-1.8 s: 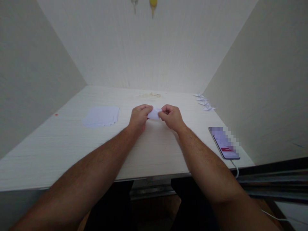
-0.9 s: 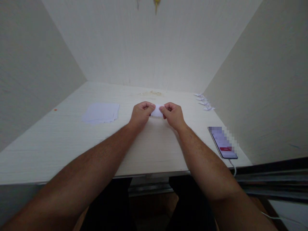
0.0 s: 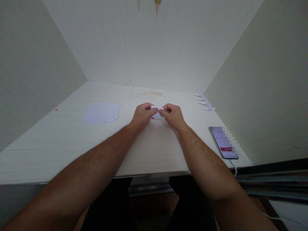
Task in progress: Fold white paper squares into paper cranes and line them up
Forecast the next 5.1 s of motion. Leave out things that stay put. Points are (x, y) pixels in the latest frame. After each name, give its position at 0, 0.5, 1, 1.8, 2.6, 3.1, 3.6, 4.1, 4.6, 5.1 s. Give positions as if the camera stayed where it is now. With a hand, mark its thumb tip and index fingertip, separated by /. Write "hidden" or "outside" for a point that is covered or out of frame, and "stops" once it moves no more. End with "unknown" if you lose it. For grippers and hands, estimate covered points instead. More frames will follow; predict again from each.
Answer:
right hand: (159, 110)/(162, 113) (159, 109)/(162, 113) (159, 108)/(163, 113) (161, 108)/(163, 106) (159, 116)/(159, 113) (159, 113)/(163, 113) (160, 115)/(162, 115) (159, 113)/(162, 112) (159, 112)/(163, 107) (161, 109)/(163, 108)

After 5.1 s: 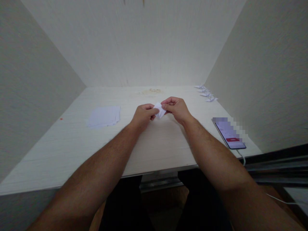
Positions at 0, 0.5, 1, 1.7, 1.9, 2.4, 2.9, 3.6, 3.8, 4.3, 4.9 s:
folded white paper square: (160, 110) (159, 110) (155, 106) stops
left hand: (160, 111)/(157, 112) (159, 111)/(157, 112) (155, 107)/(154, 108) (156, 106)/(154, 108) (156, 106)/(154, 108) (156, 106)/(155, 108) (156, 107)/(156, 108) (153, 104)/(152, 107) stops
right hand: (161, 106)/(163, 105) (161, 107)/(163, 108) (156, 111)/(162, 102) (158, 110)/(159, 108) (158, 110)/(159, 108) (156, 105)/(161, 104) stops

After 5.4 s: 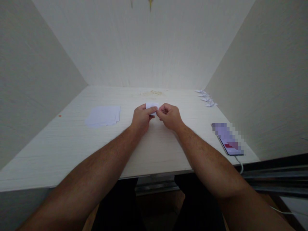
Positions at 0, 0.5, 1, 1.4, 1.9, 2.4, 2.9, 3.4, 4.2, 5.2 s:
left hand: (158, 108)/(155, 108) (157, 106)/(153, 107) (156, 102)/(153, 107) (159, 109)/(157, 110) (154, 105)/(152, 107) (156, 105)/(155, 108) (158, 108)/(154, 101) (158, 107)/(155, 109) (159, 108)/(156, 108) (156, 114)/(153, 112)
right hand: (156, 111)/(159, 114) (157, 112)/(159, 115) (159, 110)/(162, 112) (158, 109)/(162, 113) (159, 112)/(160, 109) (156, 112)/(155, 106) (160, 108)/(161, 111) (157, 109)/(162, 115) (155, 111)/(159, 117) (158, 113)/(158, 112)

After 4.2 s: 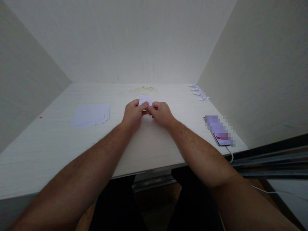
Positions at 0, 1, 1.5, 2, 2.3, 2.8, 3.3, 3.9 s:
folded white paper square: (145, 102) (146, 105) (147, 106) (150, 107) (150, 105) (150, 106) (150, 106) (152, 107)
left hand: (150, 104)/(147, 104) (147, 110)/(144, 108) (149, 113)/(146, 112) (150, 113)/(146, 112) (150, 113)/(147, 111) (151, 115)/(147, 113) (150, 116)/(149, 111) (151, 117)/(151, 114)
right hand: (146, 107)/(151, 113) (149, 109)/(149, 108) (151, 109)/(152, 107) (151, 106)/(157, 106) (152, 105)/(156, 104) (153, 106)/(156, 105) stops

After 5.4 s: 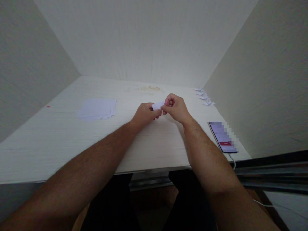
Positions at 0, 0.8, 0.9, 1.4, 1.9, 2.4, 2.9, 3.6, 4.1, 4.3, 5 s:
left hand: (162, 112)/(160, 114) (159, 106)/(155, 106) (160, 105)/(154, 105) (150, 97)/(146, 98) (156, 102)/(153, 104) stops
right hand: (160, 107)/(166, 104) (156, 106)/(160, 98) (155, 105)/(160, 99) (155, 107)/(158, 102) (154, 107)/(158, 106) (157, 104)/(160, 104) (158, 104)/(158, 104) (160, 106)/(157, 109) (161, 106)/(157, 109) (160, 106)/(156, 109) (160, 106)/(156, 106)

